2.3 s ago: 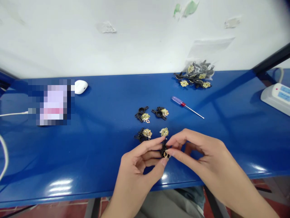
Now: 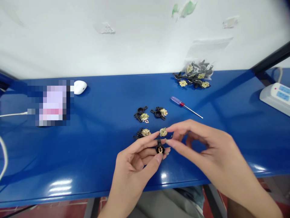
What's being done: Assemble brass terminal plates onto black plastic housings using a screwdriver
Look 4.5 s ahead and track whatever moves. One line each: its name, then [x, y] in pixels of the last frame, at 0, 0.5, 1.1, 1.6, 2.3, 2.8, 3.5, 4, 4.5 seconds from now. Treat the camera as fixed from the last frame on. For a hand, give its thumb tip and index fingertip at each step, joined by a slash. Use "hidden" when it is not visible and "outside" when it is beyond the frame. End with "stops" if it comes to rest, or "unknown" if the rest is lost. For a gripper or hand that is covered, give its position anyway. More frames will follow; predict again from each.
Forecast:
brass terminal plate: [163, 132] [163, 132] [165, 133] [172, 142] [171, 141] [172, 139] [161, 149] stops
right hand: [169, 139]/[167, 136] [166, 133]/[166, 131] [164, 132]/[168, 134] [170, 140]/[175, 141] [168, 138]/[170, 136] [171, 137]/[175, 137] [164, 145]/[163, 147] [165, 144]/[161, 146] [164, 144]/[160, 146]

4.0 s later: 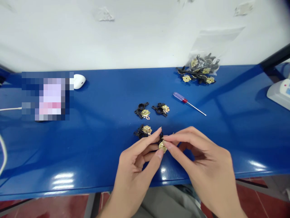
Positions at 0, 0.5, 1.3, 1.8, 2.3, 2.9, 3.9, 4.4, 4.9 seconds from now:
screwdriver with purple and red handle: [188, 103] [188, 103] [188, 103] [188, 103] [188, 103] [188, 103] [195, 116] [200, 126] [186, 140]
left hand: [168, 148]/[166, 129] [168, 147]/[164, 130] [165, 149]/[161, 131] [166, 150]/[161, 132] [166, 150]/[161, 132] [164, 151]/[159, 134] [164, 148]/[157, 128] [162, 145]/[156, 130] [165, 149]/[157, 132]
right hand: [167, 141]/[163, 143] [165, 142]/[161, 144] [167, 144]/[162, 146] [166, 145]/[163, 149] [166, 146]/[163, 149] [179, 133]/[175, 131] [207, 103]/[201, 105] [215, 111]/[205, 112] [200, 125]/[190, 126]

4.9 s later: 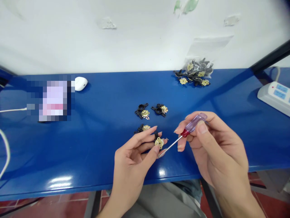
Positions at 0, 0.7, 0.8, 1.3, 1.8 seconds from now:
screwdriver with purple and red handle: [183, 135] [185, 138] [185, 138] [185, 141] [189, 146]
right hand: [194, 121]/[185, 122] [198, 127]/[190, 126] [196, 127]/[189, 127] [200, 136]/[196, 131] [198, 140]/[199, 135]

